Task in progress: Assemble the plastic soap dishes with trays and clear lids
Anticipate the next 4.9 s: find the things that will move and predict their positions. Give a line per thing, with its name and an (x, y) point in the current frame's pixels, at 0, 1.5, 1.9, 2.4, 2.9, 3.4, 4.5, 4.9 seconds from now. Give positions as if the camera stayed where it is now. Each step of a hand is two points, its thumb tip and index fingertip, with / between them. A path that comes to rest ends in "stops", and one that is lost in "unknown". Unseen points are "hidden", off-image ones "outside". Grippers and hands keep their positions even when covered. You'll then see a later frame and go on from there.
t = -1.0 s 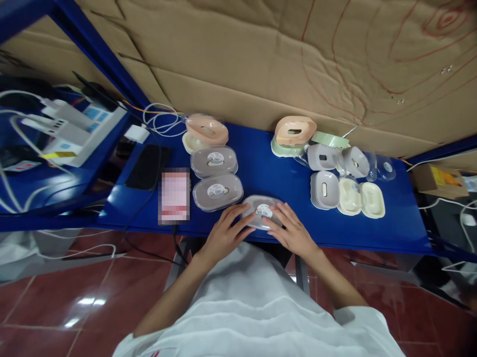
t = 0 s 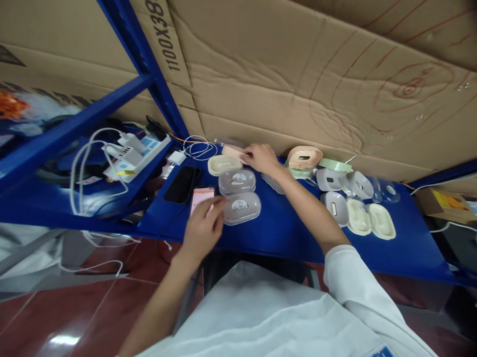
peach slotted soap tray: (236, 154) (296, 219) (286, 226) (285, 214) (286, 212) (288, 212) (282, 213) (284, 211)
cream soap dish base: (223, 165) (282, 232) hidden hidden hidden hidden hidden hidden
clear lid with sticker: (224, 144) (224, 144) (224, 144) (231, 154) (245, 156) (290, 213) (284, 213) (286, 210)
left hand: (221, 210)/(232, 200) (268, 241)/(280, 232) (272, 244)/(284, 236) (232, 158)/(232, 149) (239, 170)/(243, 158) (281, 229)/(290, 223) (258, 220)/(260, 209) (254, 214)/(261, 205)
right hand: (243, 156)/(244, 158) (307, 239)/(298, 230) (292, 249)/(285, 239) (290, 237)/(285, 220) (291, 236)/(291, 218) (293, 233)/(294, 214) (291, 229)/(292, 212) (291, 226)/(294, 209)

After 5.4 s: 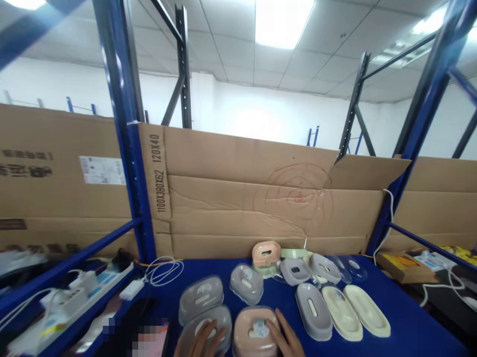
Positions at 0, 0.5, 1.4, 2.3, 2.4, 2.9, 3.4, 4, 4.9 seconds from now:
peach slotted soap tray: (256, 332) (244, 306) stops
clear lid with sticker: (258, 328) (246, 302) stops
grey slotted soap tray: (313, 309) (313, 309) (314, 309) outside outside outside outside outside outside
cream soap dish base: hidden hidden hidden hidden hidden hidden hidden (263, 352) outside
grey slotted soap tray: (295, 270) (295, 270) (295, 270) (296, 300) (287, 313) (290, 315) (292, 312) (292, 312) (268, 341)
cream soap dish base: (341, 312) (341, 312) (341, 312) (341, 312) (341, 312) (341, 312) (345, 304) (344, 299) (344, 299)
right hand: (268, 355)/(265, 325) outside/(283, 328) (313, 335)/(307, 314) (295, 327)/(287, 311) (285, 339)/(278, 319) (294, 349)/(282, 324) (315, 307)/(317, 293) outside outside

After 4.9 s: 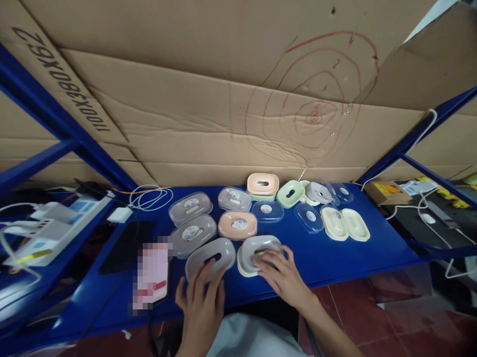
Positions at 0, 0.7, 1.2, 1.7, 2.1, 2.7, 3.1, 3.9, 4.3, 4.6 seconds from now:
grey slotted soap tray: (211, 261) (205, 264) (205, 264) (205, 264) (205, 264) (205, 264) (203, 264) (236, 262) (225, 259) (218, 262)
grey slotted soap tray: (260, 253) (255, 258) (253, 258) (252, 255) (254, 255) (257, 256) (269, 255) (309, 221) stops
clear lid with sticker: (309, 217) (309, 217) (309, 217) (301, 217) (291, 231) (259, 252) (272, 252) (311, 218) stops
green slotted soap tray: (291, 193) (291, 193) (291, 193) (291, 193) (291, 193) (291, 193) (291, 193) (291, 193) (272, 256) (260, 255)
left hand: (217, 283)/(225, 269) (246, 276)/(248, 273) (245, 281)/(250, 276) (244, 277)/(249, 271) (240, 279)/(249, 271) (243, 276)/(249, 263) (237, 276)/(244, 264) (234, 282)/(242, 272) (224, 279)/(228, 269) (217, 283)/(222, 272)
right hand: (263, 272)/(254, 262) (271, 277)/(264, 266) (272, 278)/(261, 269) (290, 243)/(289, 227) (296, 247)/(297, 232) (269, 276)/(257, 262) (282, 272)/(273, 256) (289, 205)/(286, 199) (264, 280)/(260, 264) (267, 277)/(259, 258)

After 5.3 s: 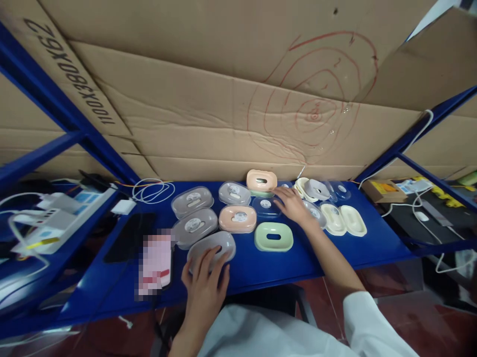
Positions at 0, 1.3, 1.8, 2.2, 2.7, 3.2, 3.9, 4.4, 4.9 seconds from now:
grey slotted soap tray: (212, 252) (234, 248) (234, 248) (231, 251) (227, 257) (244, 256) (245, 257) (245, 258) (243, 262)
cream soap dish base: (333, 219) (330, 218) (331, 220) (328, 213) (252, 263) hidden hidden hidden hidden
clear lid with sticker: hidden hidden (326, 208) (326, 208) (326, 208) (326, 208) (331, 217) (247, 250) (245, 258)
left hand: (223, 266)/(228, 254) (232, 267)/(240, 258) (232, 266)/(240, 258) (227, 271)/(234, 261) (227, 276)/(232, 266) (238, 277)/(249, 270) (232, 276)/(242, 267) (234, 276)/(229, 245) (233, 278)/(231, 251)
right hand: (276, 201)/(270, 194) (335, 223)/(338, 216) (331, 234)/(332, 228) (337, 234)/(334, 234) (254, 281)/(252, 267) (254, 282)/(246, 270) (334, 228)/(337, 220) (257, 273)/(249, 260) (256, 280)/(247, 271)

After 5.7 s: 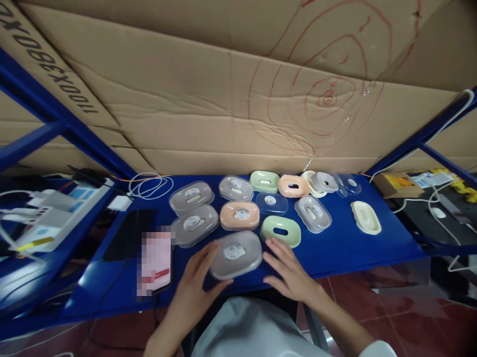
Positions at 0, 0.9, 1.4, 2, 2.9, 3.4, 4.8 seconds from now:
grey slotted soap tray: (236, 256) (187, 191) stops
green slotted soap tray: (265, 181) (265, 181) (268, 172) (275, 243) (214, 254) (232, 248) (238, 246)
cream soap dish base: hidden hidden (262, 186) (262, 186) (265, 176) (247, 255) hidden
clear lid with sticker: (271, 202) (271, 202) (271, 202) (271, 202) (271, 202) (271, 202) (261, 227)
clear lid with sticker: (235, 252) (186, 186) stops
left hand: (223, 269)/(216, 241) (218, 254)/(217, 235) (250, 263)/(257, 250) (245, 264)/(257, 256) (208, 284)/(211, 273) (223, 273)/(232, 263) (230, 264)/(223, 240)
right hand: (263, 275)/(256, 253) (273, 202)/(265, 196) (274, 179)/(271, 179) (285, 262)/(277, 255) (268, 192)/(269, 192) (255, 265)/(250, 256) (255, 238)/(249, 215)

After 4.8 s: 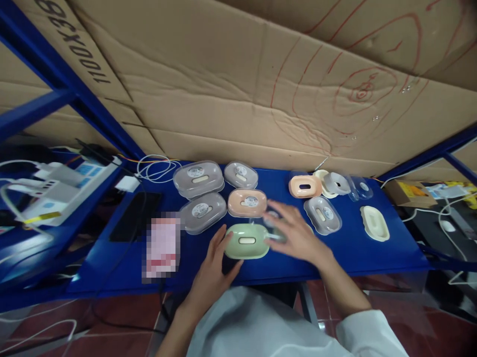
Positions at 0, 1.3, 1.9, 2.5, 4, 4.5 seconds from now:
green slotted soap tray: (279, 236) (279, 236) (275, 249) (278, 246) (252, 243) (256, 245)
green slotted soap tray: (247, 240) (241, 173) stops
clear lid with sticker: (274, 224) (240, 168) stops
cream soap dish base: (375, 223) (375, 223) (375, 223) (321, 262) hidden hidden
left hand: (237, 257)/(233, 233) (233, 256)/(236, 241) (267, 264)/(275, 254) (262, 263)/(272, 250) (244, 262)/(255, 249) (247, 261)/(253, 249)
right hand: (266, 234)/(261, 210) (243, 184)/(242, 162) (344, 232)/(348, 219) (319, 284)/(314, 272) (291, 181)/(298, 171) (289, 192)/(296, 182)

